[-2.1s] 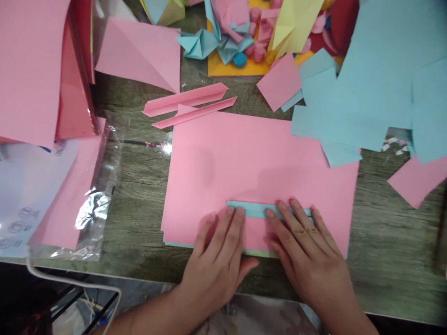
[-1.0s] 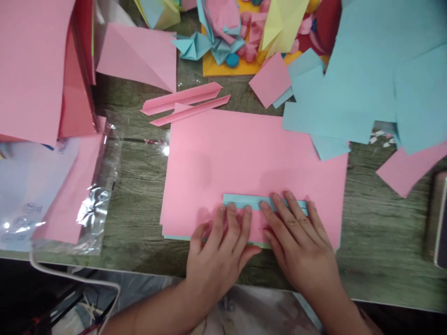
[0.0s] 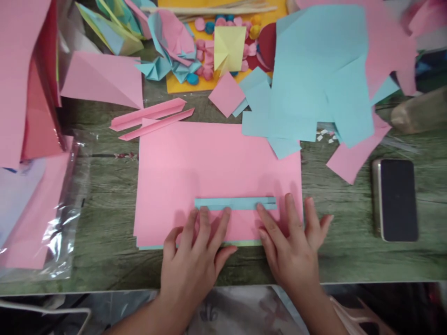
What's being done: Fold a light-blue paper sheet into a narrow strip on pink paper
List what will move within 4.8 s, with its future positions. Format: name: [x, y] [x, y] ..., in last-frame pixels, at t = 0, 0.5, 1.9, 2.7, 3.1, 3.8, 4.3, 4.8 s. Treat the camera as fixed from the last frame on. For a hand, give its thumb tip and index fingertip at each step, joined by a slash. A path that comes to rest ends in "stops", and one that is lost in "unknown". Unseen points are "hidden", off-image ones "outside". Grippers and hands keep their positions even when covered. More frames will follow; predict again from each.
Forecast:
left hand: [230, 242]/[227, 212] [246, 237]/[240, 211] [236, 238]/[234, 208] [250, 249]/[243, 208] [251, 251]/[234, 210] [257, 242]/[253, 207] [251, 241]/[254, 205] [213, 239]/[207, 208]
right hand: [259, 227]/[257, 207] [263, 226]/[261, 206] [265, 199]/[271, 204] [260, 201]/[273, 206] [260, 201]/[272, 206] [275, 201]/[281, 203] [263, 224]/[262, 202] [268, 224]/[268, 203]

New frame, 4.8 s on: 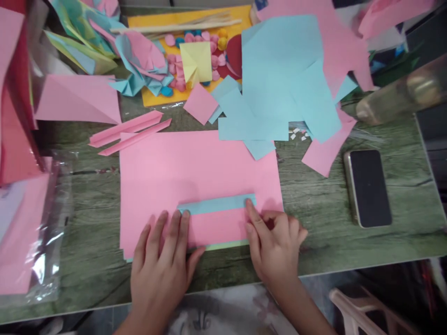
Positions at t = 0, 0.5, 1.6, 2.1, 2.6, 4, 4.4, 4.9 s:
folded light-blue paper strip: [217, 205] [217, 206] [208, 210] [202, 192] hidden hidden hidden hidden
left hand: [200, 243]/[189, 214] [206, 244]/[202, 216] [186, 221]/[194, 210] unknown
right hand: [251, 223]/[250, 203] [247, 232]/[246, 208] [229, 216]/[224, 199] [222, 201]/[217, 199] unknown

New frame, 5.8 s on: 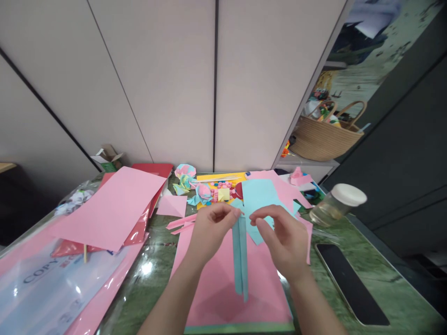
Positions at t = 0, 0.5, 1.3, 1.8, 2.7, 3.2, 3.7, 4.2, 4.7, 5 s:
folded light-blue paper strip: [240, 254] [238, 255] [236, 236] [238, 250] [243, 239] [242, 246] [243, 252] [244, 245] [244, 240] [245, 241]
left hand: [239, 210]/[238, 221] [243, 213]/[239, 224] [246, 217]/[246, 220] [249, 219]/[248, 219] [247, 214]/[244, 224] [252, 220]/[246, 223] [251, 222]/[242, 227] [246, 217]/[243, 222] [245, 215]/[241, 219] [244, 213]/[243, 217]
right hand: [258, 221]/[254, 221] [248, 217]/[251, 229] [252, 217]/[253, 225] [253, 216]/[254, 223] [253, 221]/[254, 226] [254, 218]/[257, 226] [251, 218]/[252, 226] [253, 213]/[249, 220] stops

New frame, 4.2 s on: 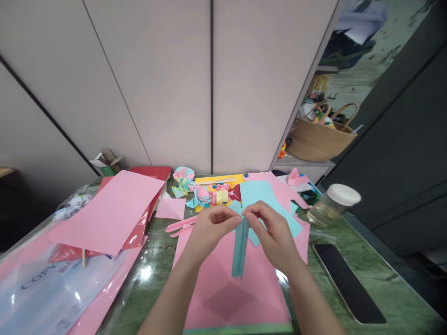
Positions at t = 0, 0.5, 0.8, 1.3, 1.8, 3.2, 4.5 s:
folded light-blue paper strip: [240, 246] [240, 241] [241, 241] [242, 241] [242, 242] [236, 249] [232, 234]
left hand: [242, 218]/[239, 223] [241, 216]/[237, 220] [240, 215]/[240, 218] [242, 215]/[239, 219] [242, 214]/[239, 218] [240, 217]/[240, 224] [244, 231]/[241, 228]
right hand: [249, 214]/[245, 221] [247, 216]/[247, 222] [247, 215]/[246, 221] [247, 216]/[247, 223] [247, 215]/[247, 222] [246, 212]/[248, 222] [249, 215]/[249, 206]

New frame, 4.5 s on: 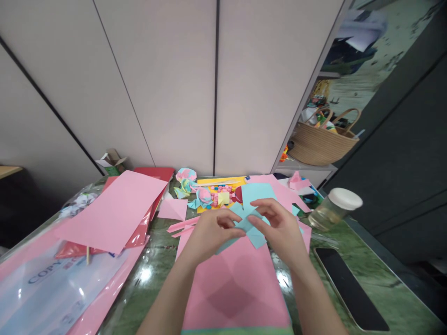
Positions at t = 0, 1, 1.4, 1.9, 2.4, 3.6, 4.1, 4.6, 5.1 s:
folded light-blue paper strip: [234, 234] [237, 255] [240, 242] [250, 253] [248, 260] [241, 266] [240, 258] [237, 246] [238, 243]
left hand: [246, 232]/[243, 229] [252, 229]/[242, 241] [244, 218]/[239, 224] [243, 220]/[242, 226] [244, 223]/[241, 229] [243, 216]/[238, 227] [243, 216]/[242, 226] [243, 218]/[240, 212] [248, 219]/[239, 210]
right hand: [251, 216]/[251, 207] [247, 220]/[253, 230] [249, 217]/[252, 225] [250, 221]/[249, 223] [253, 229]/[250, 226] [256, 235]/[241, 231] [245, 220]/[249, 229] [248, 216]/[250, 223] [249, 218]/[254, 225]

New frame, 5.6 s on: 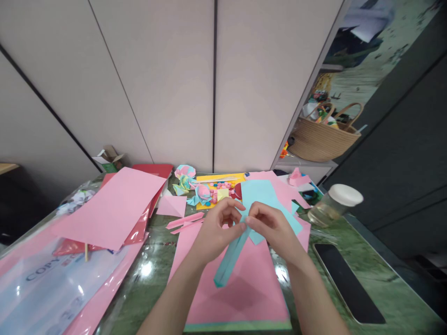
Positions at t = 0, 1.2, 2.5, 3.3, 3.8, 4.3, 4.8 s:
folded light-blue paper strip: [233, 253] [239, 219] [232, 238] [237, 247] [237, 245] [240, 248] [244, 253]
left hand: [249, 223]/[245, 212] [241, 216]/[241, 209] stops
right hand: [246, 217]/[254, 228] [246, 215]/[250, 223] [249, 217]/[249, 223] [248, 215]/[248, 223] stops

